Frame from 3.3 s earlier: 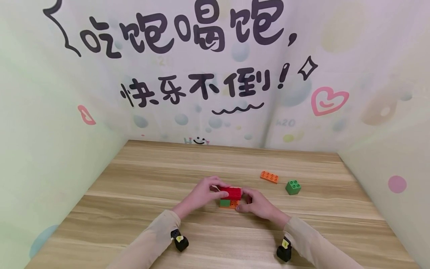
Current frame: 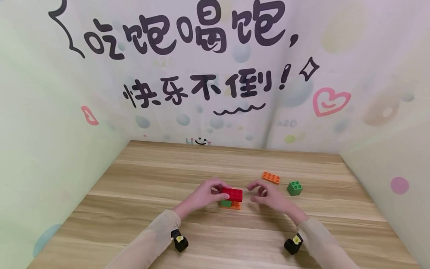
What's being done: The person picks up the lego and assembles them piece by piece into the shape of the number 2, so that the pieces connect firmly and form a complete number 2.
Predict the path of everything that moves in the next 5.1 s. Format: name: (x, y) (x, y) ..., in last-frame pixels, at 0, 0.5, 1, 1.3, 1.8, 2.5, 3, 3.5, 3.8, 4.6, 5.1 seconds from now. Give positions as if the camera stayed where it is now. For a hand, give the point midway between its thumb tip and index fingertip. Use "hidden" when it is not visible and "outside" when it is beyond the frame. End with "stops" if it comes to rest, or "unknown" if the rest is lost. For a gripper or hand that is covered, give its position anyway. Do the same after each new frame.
green square lego brick: (295, 188) (295, 188) (295, 188) (295, 188) (294, 188) (293, 181) (285, 173) (273, 167) (265, 167) (246, 176) (242, 180)
right hand: (248, 193) (272, 174) (291, 174) (294, 180) (293, 185) (291, 178) (284, 171) (273, 166) (265, 166) (245, 175) (242, 180)

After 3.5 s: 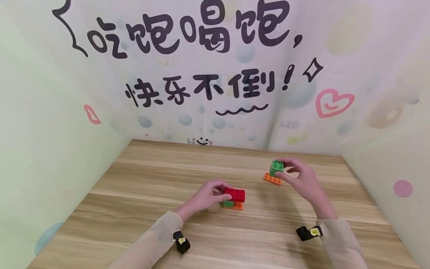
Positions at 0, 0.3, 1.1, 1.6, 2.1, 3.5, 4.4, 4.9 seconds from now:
green square lego brick: (276, 169) (268, 168) (249, 177) (245, 181) (243, 185) (241, 189) stops
right hand: (276, 167) (267, 167) (247, 176) (244, 181) (240, 184) stops

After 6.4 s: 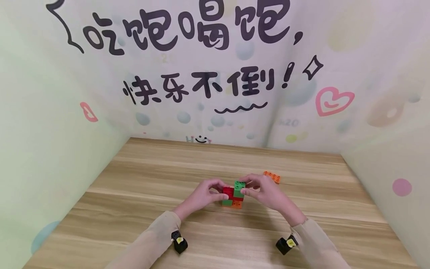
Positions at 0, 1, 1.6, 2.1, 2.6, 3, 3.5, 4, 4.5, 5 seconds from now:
right hand: (238, 187) (238, 187) (237, 187) (246, 177) (258, 165) (266, 166) (270, 174) (270, 177) (270, 178) (271, 171)

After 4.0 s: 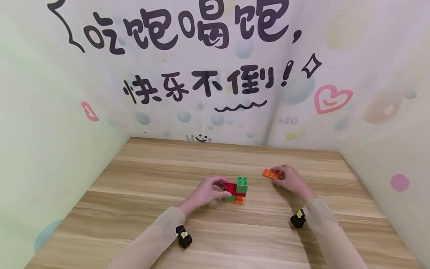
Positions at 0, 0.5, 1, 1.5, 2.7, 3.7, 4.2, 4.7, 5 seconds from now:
flat orange lego plate: (271, 175) (270, 174) (271, 168) (264, 158) (245, 159) (240, 177) stops
right hand: (270, 175) (270, 176) (271, 168) (265, 159) (246, 161) (240, 179) stops

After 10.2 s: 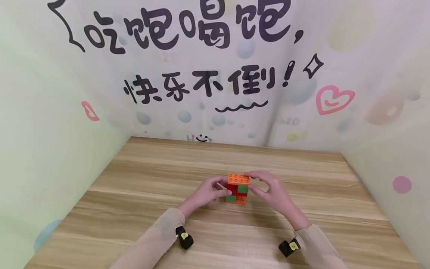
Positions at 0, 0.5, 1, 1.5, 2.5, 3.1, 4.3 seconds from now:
red, green and orange lego stack: (236, 195) (236, 193) (236, 191) (236, 189) (236, 186) (238, 185) (240, 190)
green square lego brick: (243, 189) (243, 185) (243, 180) (243, 179) (242, 172) (245, 171) (245, 176)
flat orange lego plate: (239, 179) (239, 175) (239, 171) (239, 169) (239, 163) (241, 163) (241, 170)
right hand: (245, 181) (246, 179) (245, 179) (243, 177) (243, 172) (246, 171) (247, 177)

